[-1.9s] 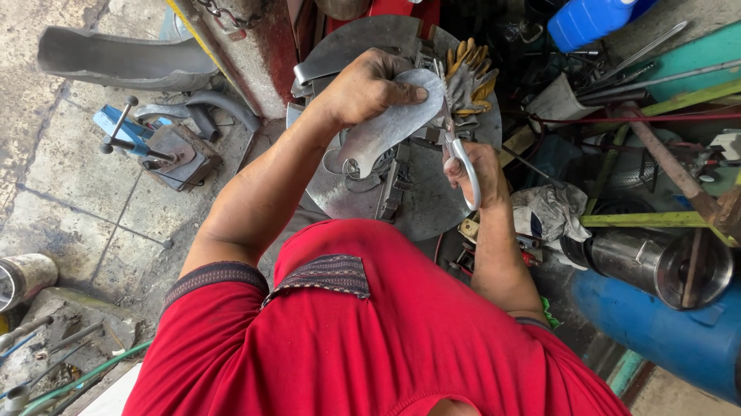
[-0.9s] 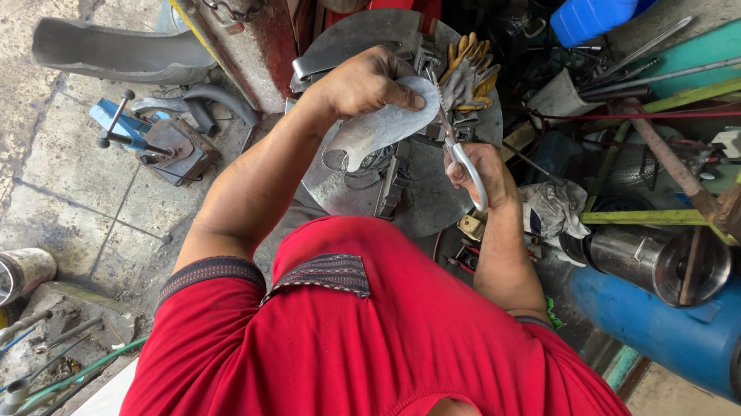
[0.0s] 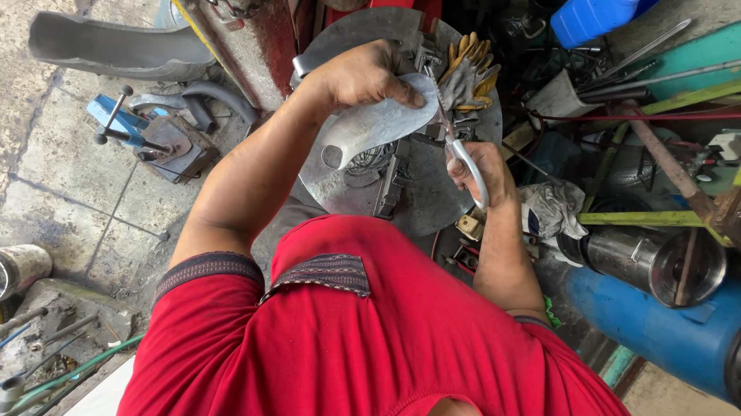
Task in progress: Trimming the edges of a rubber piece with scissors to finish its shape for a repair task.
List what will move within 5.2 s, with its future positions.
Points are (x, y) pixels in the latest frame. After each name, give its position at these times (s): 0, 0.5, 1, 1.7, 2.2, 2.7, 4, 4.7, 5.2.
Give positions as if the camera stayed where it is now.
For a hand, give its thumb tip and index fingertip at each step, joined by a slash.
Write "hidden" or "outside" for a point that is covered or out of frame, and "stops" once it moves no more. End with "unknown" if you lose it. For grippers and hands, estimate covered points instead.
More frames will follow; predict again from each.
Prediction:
curved gray rubber piece: (382, 120) (382, 82) (379, 84) (374, 60) (369, 60) (380, 57) (390, 50) (396, 49) (408, 61)
scissors with light gray handles: (453, 139) (441, 136) (438, 134) (431, 119) (432, 121) (439, 124) (447, 129) stops
left hand: (422, 107)/(422, 104) (371, 92)/(353, 119) (405, 83)/(398, 109) (408, 63)/(409, 65) (411, 62)/(411, 67) (432, 67)/(429, 67) (435, 73)/(432, 68) (435, 74)/(428, 70) (440, 92)/(435, 78)
right hand: (451, 164)/(455, 179) (432, 151)/(445, 173) (423, 151)/(445, 174) (421, 135)/(425, 157) (424, 143)/(427, 164) (430, 142)/(421, 145) (438, 152)/(436, 164) (435, 156)/(440, 171) (442, 154)/(436, 164)

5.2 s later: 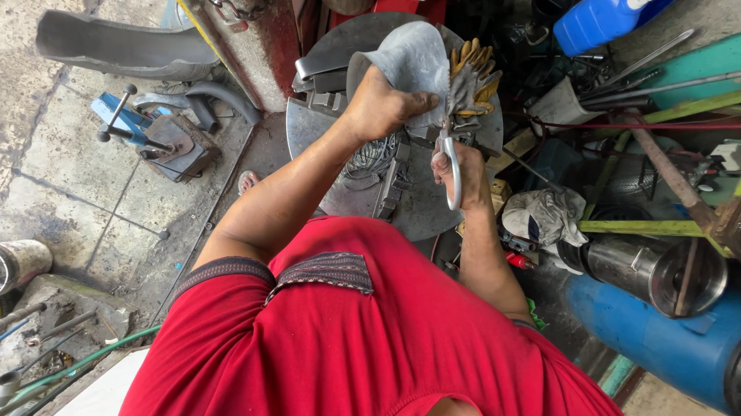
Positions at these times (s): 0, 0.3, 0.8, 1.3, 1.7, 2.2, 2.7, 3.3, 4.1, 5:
curved gray rubber piece: (408, 65) (410, 66) (416, 79) (408, 63) (413, 65) (416, 72) (421, 86) (421, 69) (422, 76) (431, 84)
left hand: (438, 96)/(433, 83) (436, 99)/(427, 94) (438, 112)/(432, 104) (427, 77)/(425, 62) (435, 85)/(429, 82) (433, 94)/(428, 89) (437, 108)/(435, 98) (437, 73)/(429, 55) (441, 87)/(434, 72) (441, 106)/(442, 87)
right hand: (440, 158)/(434, 168) (436, 158)/(437, 172) (441, 156)/(432, 160) (432, 160)/(436, 175) (432, 155)/(435, 178) (433, 153)/(436, 175) (436, 149)/(434, 168) (435, 154)/(438, 174) (436, 149)/(439, 170) (445, 142)/(443, 163)

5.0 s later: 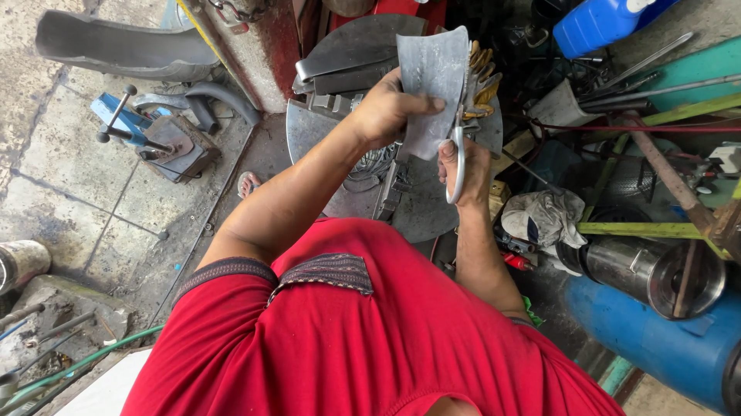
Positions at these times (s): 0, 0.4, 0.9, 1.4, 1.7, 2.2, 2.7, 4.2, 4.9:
curved gray rubber piece: (432, 88) (425, 72) (427, 77) (423, 87) (426, 79) (446, 76) (422, 91) (421, 86) (420, 85)
scissors with light gray handles: (459, 129) (450, 137) (448, 136) (446, 134) (459, 122) (489, 96) (448, 134) stops
left hand: (442, 109)/(443, 91) (445, 83)/(435, 56) (446, 90)/(438, 80) (444, 98)/(440, 86) (437, 80)/(442, 61) (438, 69)/(425, 65) (432, 66)/(407, 71) (439, 73)/(427, 71) (437, 74)/(427, 69)
right hand: (446, 145)/(444, 166) (435, 158)/(446, 174) (435, 151)/(438, 170) (433, 148)/(436, 172) (450, 130)/(445, 161) (475, 97)/(471, 119) (439, 149)/(438, 167) (445, 154)/(431, 166) (440, 153)/(439, 171)

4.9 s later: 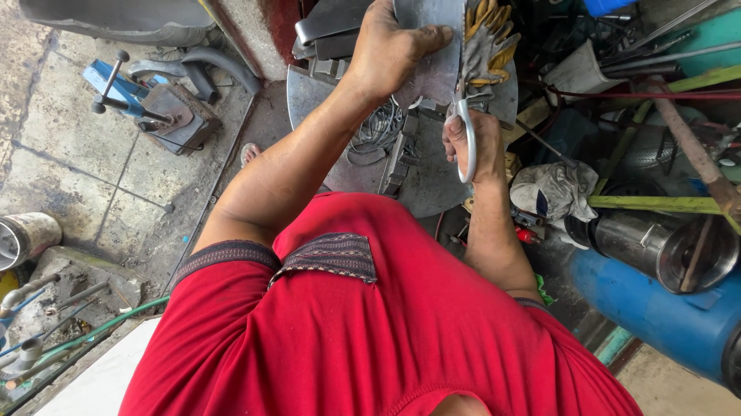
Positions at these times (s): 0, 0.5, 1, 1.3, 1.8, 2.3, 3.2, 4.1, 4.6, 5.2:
left hand: (450, 31)/(439, 25) (456, 47)/(441, 26) (459, 58)/(446, 33) (431, 35)/(442, 19) (453, 25)/(445, 14) (456, 37)/(448, 19) (458, 57)/(451, 45) (458, 27)/(453, 26) (460, 38)/(455, 45) (455, 13)/(453, 14)

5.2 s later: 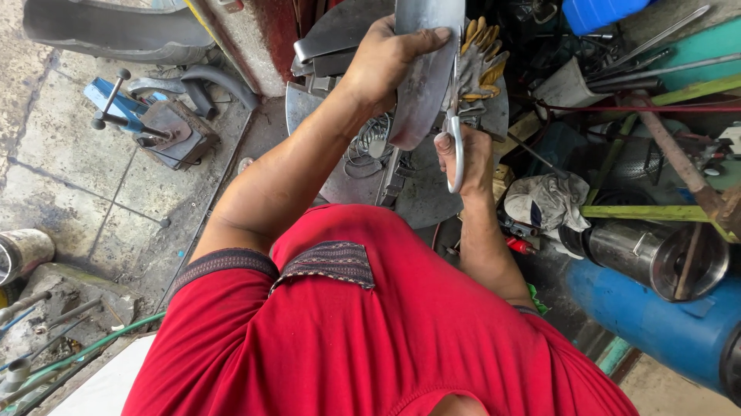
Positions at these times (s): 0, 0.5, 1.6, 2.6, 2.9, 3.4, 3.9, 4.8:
curved gray rubber piece: (426, 62) (433, 65) (441, 66) (434, 86) (432, 93) (429, 82) (422, 95) (408, 95)
scissors with light gray handles: (454, 118) (456, 117) (463, 114) (471, 112) (474, 112) (469, 116) stops
left hand: (448, 34)/(446, 34) (451, 43)/(447, 53) (461, 51)/(446, 64) (463, 66)/(446, 82) (461, 77)/(453, 83) (460, 53)/(449, 67) (458, 72)/(454, 79) (449, 54)/(428, 68)
right hand: (439, 139)/(446, 157) (441, 134)/(446, 159) (451, 131)/(444, 149) (460, 132)/(454, 150) (464, 134)/(452, 144) (460, 139)/(455, 150) (463, 142)/(456, 153) (461, 150)/(460, 163)

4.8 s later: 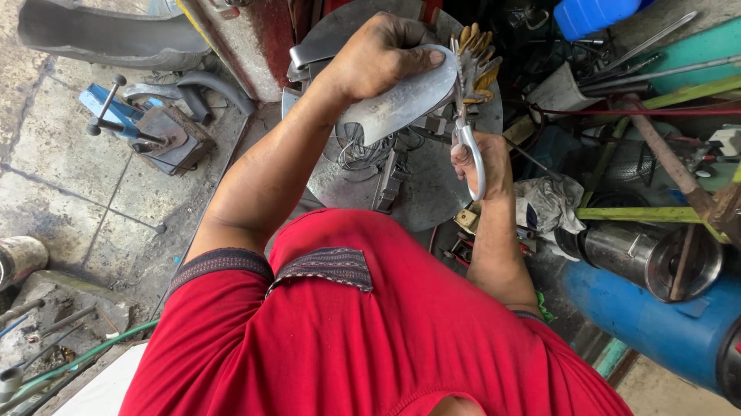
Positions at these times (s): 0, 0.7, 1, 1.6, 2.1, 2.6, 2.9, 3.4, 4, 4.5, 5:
curved gray rubber piece: (403, 97) (388, 100) (377, 102) (366, 99) (352, 96) (350, 86) (360, 74) (372, 73) (382, 66) (385, 60) (395, 66)
scissors with light gray handles: (462, 122) (451, 128) (448, 132) (435, 138) (424, 138) (420, 143) (424, 142) (434, 137) stops
left hand: (443, 57)/(422, 70) (429, 74)/(401, 74) (422, 80)/(409, 81) (406, 71)/(404, 49) (362, 89)/(384, 117) (380, 107)/(378, 112) (396, 80)/(392, 79) (416, 83)/(419, 87) (423, 85)/(414, 88) (423, 77)/(418, 81) (429, 88)/(427, 87)
right hand: (456, 151)/(455, 164) (451, 153)/(448, 165) (446, 155)/(447, 167) (429, 154)/(441, 180) (417, 154)/(428, 179) (411, 160)/(423, 182) (414, 160)/(424, 182) (427, 153)/(420, 163) (430, 153)/(427, 168) (430, 158)/(423, 164) (434, 156)/(424, 160)

